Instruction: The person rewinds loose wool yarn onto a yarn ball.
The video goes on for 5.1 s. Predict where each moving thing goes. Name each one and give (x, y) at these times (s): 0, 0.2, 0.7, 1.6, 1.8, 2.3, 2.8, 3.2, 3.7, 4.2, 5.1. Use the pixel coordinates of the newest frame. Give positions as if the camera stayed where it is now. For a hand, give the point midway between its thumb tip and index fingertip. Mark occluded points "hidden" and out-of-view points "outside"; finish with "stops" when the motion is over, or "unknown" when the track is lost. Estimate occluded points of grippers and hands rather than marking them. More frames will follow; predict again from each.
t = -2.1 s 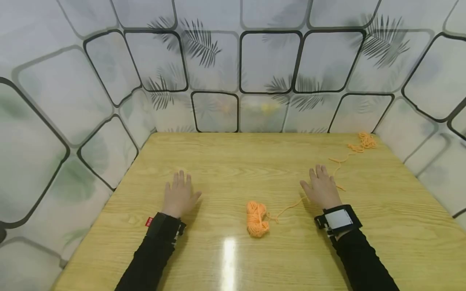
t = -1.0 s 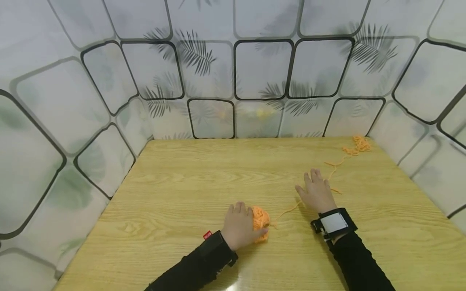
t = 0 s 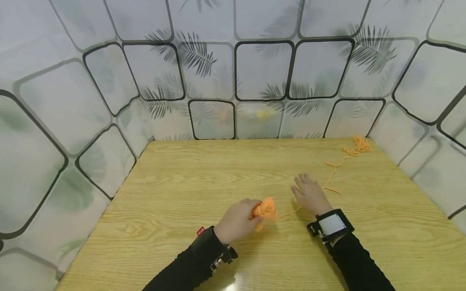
orange yarn ball: (264, 211) (260, 198) (253, 183) (241, 170) (239, 169) (237, 171) (242, 183) (246, 191) (254, 200) (251, 184) (238, 166)
left hand: (262, 210) (260, 199) (253, 183) (240, 168) (238, 168) (238, 169) (243, 179) (246, 187) (254, 196) (246, 180) (237, 164)
right hand: (293, 182) (278, 182) (263, 182) (250, 196) (246, 199) (239, 206) (248, 199) (258, 183) (268, 174) (255, 183) (241, 198)

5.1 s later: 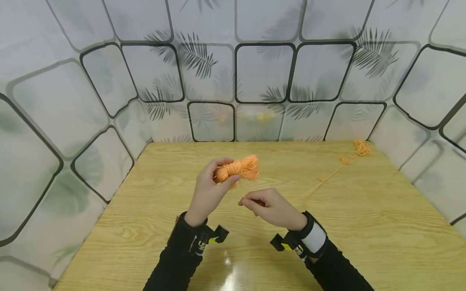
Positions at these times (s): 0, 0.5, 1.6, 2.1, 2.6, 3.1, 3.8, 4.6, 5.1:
orange yarn ball: (238, 170) (235, 171) (247, 196) (254, 203) (248, 181) (243, 172) (246, 181) (257, 203) (252, 190)
loose tangle of orange yarn: (362, 148) (363, 149) (361, 148) (363, 148) (361, 147) (359, 149) (358, 151) (354, 152) (350, 155)
left hand: (237, 168) (235, 170) (248, 196) (253, 200) (243, 179) (240, 170) (247, 181) (256, 201) (247, 185)
right hand: (241, 203) (247, 209) (263, 184) (261, 183) (252, 191) (243, 198) (253, 196) (264, 186) (259, 188)

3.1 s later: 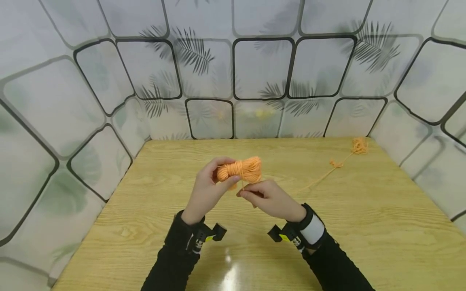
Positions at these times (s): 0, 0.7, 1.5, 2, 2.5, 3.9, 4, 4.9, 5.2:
orange yarn ball: (240, 171) (243, 179) (255, 202) (250, 189) (241, 172) (249, 191) (250, 194) (253, 199) (246, 185)
loose tangle of orange yarn: (359, 146) (358, 149) (354, 150) (350, 153) (346, 157) stops
left hand: (237, 169) (245, 180) (254, 200) (245, 184) (237, 172) (249, 191) (251, 194) (248, 195) (240, 183)
right hand: (241, 196) (251, 195) (262, 185) (257, 186) (245, 195) (269, 182) (271, 180) (262, 182) (257, 190)

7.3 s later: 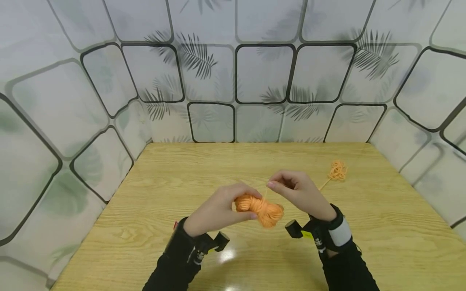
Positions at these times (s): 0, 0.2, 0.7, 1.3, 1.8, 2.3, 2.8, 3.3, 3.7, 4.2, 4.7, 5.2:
orange yarn ball: (259, 209) (261, 211) (257, 197) (248, 178) (246, 176) (250, 184) (255, 198) (263, 205) (256, 189) (248, 176) (247, 178) (254, 190)
loose tangle of orange yarn: (337, 171) (337, 171) (336, 171) (331, 176) (327, 179) (326, 178) (327, 179) (327, 179) (327, 179) (321, 185) stops
left hand: (260, 208) (260, 208) (252, 193) (244, 179) (245, 178) (254, 186) (258, 197) (259, 202) (250, 187) (244, 178) (247, 180) (254, 190)
right hand: (269, 186) (267, 185) (257, 194) (242, 195) (250, 200) (258, 194) (266, 189) (266, 189) (257, 195) (242, 200) (255, 199) (272, 189)

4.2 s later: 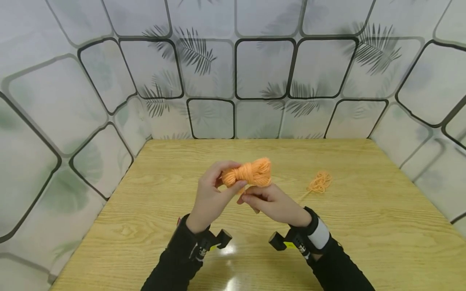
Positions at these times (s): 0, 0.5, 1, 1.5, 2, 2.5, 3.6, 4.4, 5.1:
orange yarn ball: (248, 174) (246, 175) (253, 187) (261, 205) (259, 202) (248, 179) (246, 176) (261, 205) (254, 192)
loose tangle of orange yarn: (320, 183) (318, 185) (321, 183) (305, 200) (318, 187) (311, 195) (290, 216) (294, 215) (290, 216)
left hand: (243, 175) (246, 177) (253, 187) (261, 205) (253, 196) (240, 179) (246, 178) (258, 203) (245, 188)
right hand: (241, 198) (254, 197) (272, 187) (280, 179) (267, 184) (253, 198) (265, 196) (277, 186) (265, 189)

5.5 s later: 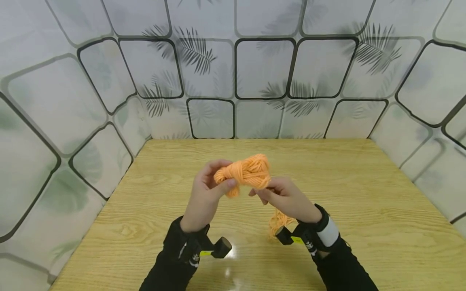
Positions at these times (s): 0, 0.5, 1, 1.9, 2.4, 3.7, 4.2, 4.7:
orange yarn ball: (243, 173) (235, 164) (229, 160) (220, 158) (237, 179) (259, 222) (248, 181) (236, 164)
loose tangle of orange yarn: (281, 221) (278, 226) (274, 231) (279, 230) (289, 231) (295, 221) (294, 219) (282, 218)
left hand: (234, 172) (228, 163) (224, 161) (221, 161) (237, 180) (255, 215) (239, 178) (230, 164)
right hand: (255, 192) (247, 198) (244, 208) (262, 210) (294, 185) (291, 156) (265, 182) (252, 199)

